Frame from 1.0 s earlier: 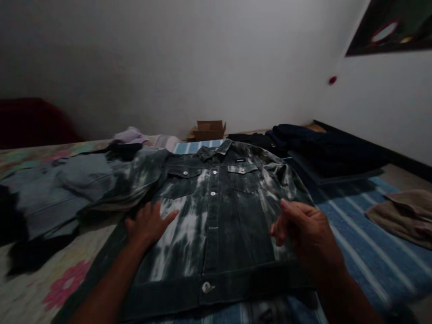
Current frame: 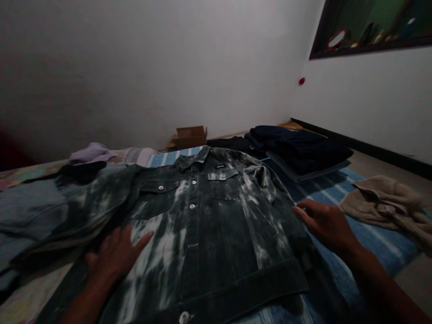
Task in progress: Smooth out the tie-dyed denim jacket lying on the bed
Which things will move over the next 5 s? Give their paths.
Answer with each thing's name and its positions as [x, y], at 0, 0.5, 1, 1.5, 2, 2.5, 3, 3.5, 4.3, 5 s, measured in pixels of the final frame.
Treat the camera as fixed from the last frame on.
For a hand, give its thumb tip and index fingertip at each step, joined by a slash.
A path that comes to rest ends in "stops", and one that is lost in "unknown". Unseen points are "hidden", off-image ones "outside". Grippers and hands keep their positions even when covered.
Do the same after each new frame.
left hand: [146, 233]/[131, 226] [160, 231]/[147, 221] [221, 229]/[211, 213] [220, 229]/[211, 214] [223, 237]/[216, 219] [227, 238]/[218, 220] [229, 245]/[219, 224] [250, 234]/[242, 215] [250, 235]/[242, 215] unknown
right hand: [294, 209]/[296, 213] [228, 246]/[226, 265] unknown

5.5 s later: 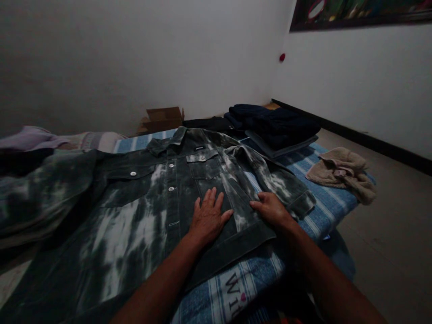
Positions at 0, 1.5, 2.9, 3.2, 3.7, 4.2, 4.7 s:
tie-dyed denim jacket: [172, 208] [174, 217] [171, 206] stops
left hand: [231, 211]/[222, 194] [198, 231]/[186, 213] [158, 223]/[153, 208] [143, 214]/[137, 204] [124, 202]/[117, 197] [105, 202]/[112, 193] [95, 198]/[89, 186]
right hand: [250, 204]/[255, 208] [218, 239]/[222, 217] [163, 207]/[159, 209] stops

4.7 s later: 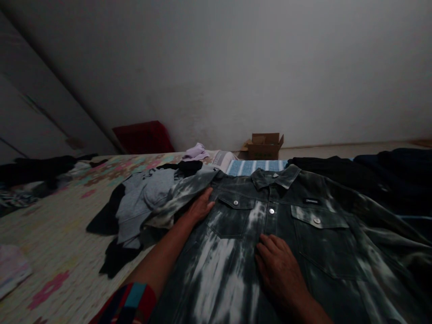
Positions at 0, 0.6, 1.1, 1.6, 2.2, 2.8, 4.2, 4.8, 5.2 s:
left hand: [214, 202]/[214, 189] [212, 199]/[213, 186] [223, 202]/[228, 194] [234, 210]/[234, 199] [263, 218]/[260, 205] [263, 209]/[251, 195] [250, 189]/[242, 185] [248, 185]/[241, 178] [246, 182]/[242, 176]

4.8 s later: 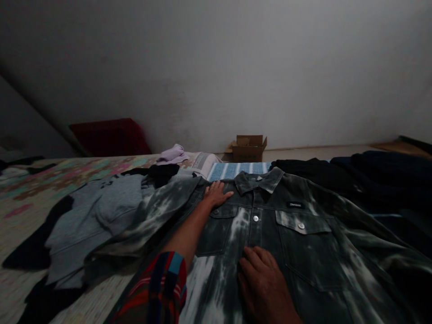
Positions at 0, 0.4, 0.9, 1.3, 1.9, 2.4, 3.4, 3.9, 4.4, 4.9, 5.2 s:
left hand: [232, 192]/[224, 184] [230, 188]/[225, 182] [237, 188]/[236, 181] [237, 189]/[236, 182] [232, 190]/[226, 183] [233, 188]/[230, 182] [250, 194]/[242, 181] [250, 194]/[250, 187] [254, 198]/[251, 185] [254, 198]/[249, 185] [253, 193]/[247, 183]

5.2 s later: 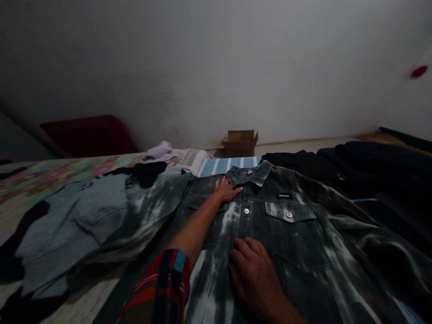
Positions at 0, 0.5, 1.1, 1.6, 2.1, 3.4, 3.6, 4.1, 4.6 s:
left hand: [243, 188]/[238, 179] [237, 183]/[233, 178] [229, 179]/[227, 178] [225, 176]/[225, 177] [226, 184]/[224, 185] [242, 204]/[243, 193] [242, 206]/[246, 197] [239, 198]/[232, 191] [242, 198]/[230, 181]

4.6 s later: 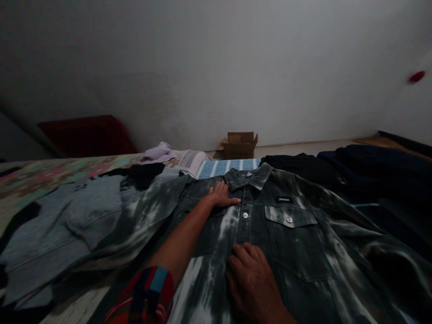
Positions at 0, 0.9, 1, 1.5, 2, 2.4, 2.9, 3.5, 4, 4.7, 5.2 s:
tie-dyed denim jacket: [243, 264] [244, 266] [243, 267] [244, 269] [244, 268] [245, 273] [246, 278] [246, 278] [247, 278] [249, 286] [249, 291]
left hand: [241, 201]/[229, 183] [226, 185]/[226, 183] [225, 188]/[224, 186] [226, 199]/[218, 189] [232, 208]/[226, 198] [238, 222]/[236, 207] [231, 259]/[230, 235] [179, 267]/[178, 238] [165, 276]/[162, 246] outside/[147, 281] outside/[156, 319]
right hand: [233, 271]/[225, 268] [232, 272]/[226, 271] [232, 272]/[226, 271] [233, 272]/[226, 273] [233, 273]/[227, 273] [234, 274]/[227, 276] [234, 276]/[226, 274] [234, 277]/[228, 278] [234, 277]/[231, 278] [235, 279]/[232, 274] [236, 280]/[234, 273]

